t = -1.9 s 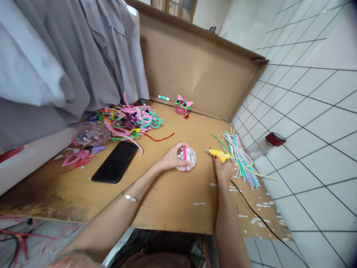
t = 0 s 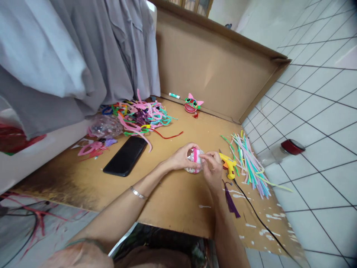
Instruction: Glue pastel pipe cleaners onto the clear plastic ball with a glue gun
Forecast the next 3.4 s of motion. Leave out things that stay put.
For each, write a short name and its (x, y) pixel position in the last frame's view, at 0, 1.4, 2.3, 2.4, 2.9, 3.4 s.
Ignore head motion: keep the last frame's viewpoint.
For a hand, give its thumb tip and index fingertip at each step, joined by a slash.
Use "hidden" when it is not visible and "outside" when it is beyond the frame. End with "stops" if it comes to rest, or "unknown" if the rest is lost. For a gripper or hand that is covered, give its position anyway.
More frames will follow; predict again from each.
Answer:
left hand: (200, 168)/(198, 152) (200, 167)/(199, 150) (199, 166)/(200, 154) (198, 169)/(200, 154) (195, 176)/(201, 153) (195, 173)/(203, 153)

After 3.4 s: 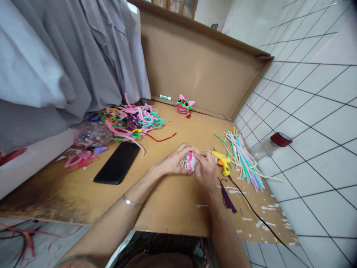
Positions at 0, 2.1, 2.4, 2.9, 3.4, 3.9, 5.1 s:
yellow glue gun: (223, 160) (223, 160) (223, 160) (223, 160) (220, 157) (221, 157) (213, 157)
pale pink pipe cleaner: hidden hidden (274, 141) (210, 217) (186, 203) stops
left hand: (190, 173)/(196, 153) (191, 170)/(195, 153) (191, 170)/(194, 152) (191, 170)/(192, 150) stops

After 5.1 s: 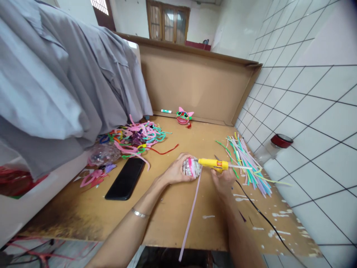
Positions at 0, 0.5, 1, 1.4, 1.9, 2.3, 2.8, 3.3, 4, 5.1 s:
yellow glue gun: (215, 165) (214, 165) (215, 165) (215, 164) (215, 165) (215, 165) (216, 165) (216, 165) (216, 165) (230, 162)
right hand: (215, 169)/(217, 166) (214, 169)/(217, 166) (216, 168)/(218, 166) (216, 168)/(217, 166) (217, 169)/(218, 166) (217, 169)/(219, 165) (218, 168)/(219, 166) (219, 168)/(219, 166) (219, 168)/(219, 166) (225, 164)/(233, 166)

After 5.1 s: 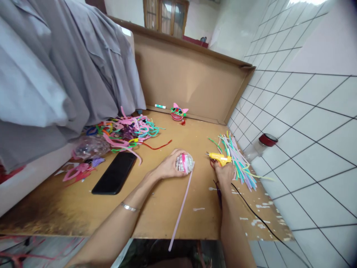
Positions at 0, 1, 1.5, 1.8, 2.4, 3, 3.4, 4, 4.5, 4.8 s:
pale pink pipe cleaner: (182, 205) (182, 208) (240, 202) (225, 197) (201, 209) (197, 209) (197, 209) (201, 208) (195, 209) (191, 209)
right hand: (216, 160)/(224, 162) (193, 180)/(191, 183) (206, 168)/(206, 162) (202, 160)/(197, 153) (189, 171)/(184, 166) (190, 170)/(184, 167) (190, 170)/(185, 167) (190, 170)/(186, 166) (190, 170)/(186, 163) (189, 169)/(186, 163)

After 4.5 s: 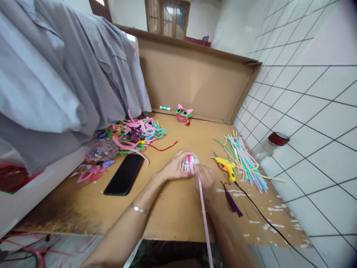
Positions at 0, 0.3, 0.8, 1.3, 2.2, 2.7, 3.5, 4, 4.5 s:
pale pink pipe cleaner: (204, 212) (200, 212) (200, 212) (197, 211) (194, 211) (199, 211) (200, 212) (204, 212) (203, 210)

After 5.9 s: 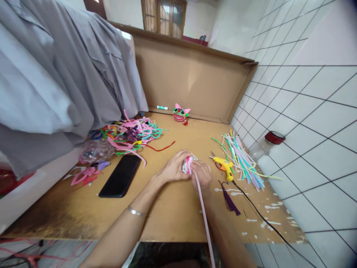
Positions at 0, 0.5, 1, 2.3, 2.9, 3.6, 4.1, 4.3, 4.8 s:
yellow glue gun: (225, 165) (225, 165) (225, 165) (223, 155) (212, 153) (208, 154) stops
pale pink pipe cleaner: (204, 211) (204, 211) (204, 211) (195, 206) (138, 166) (145, 171) (151, 187) (144, 181) (150, 189)
right hand: (196, 169)/(190, 165) (195, 168)/(190, 165) (193, 167)/(189, 164) (222, 160)/(233, 155) (213, 160)/(220, 155) (209, 161)/(215, 154) (211, 162)/(215, 154) stops

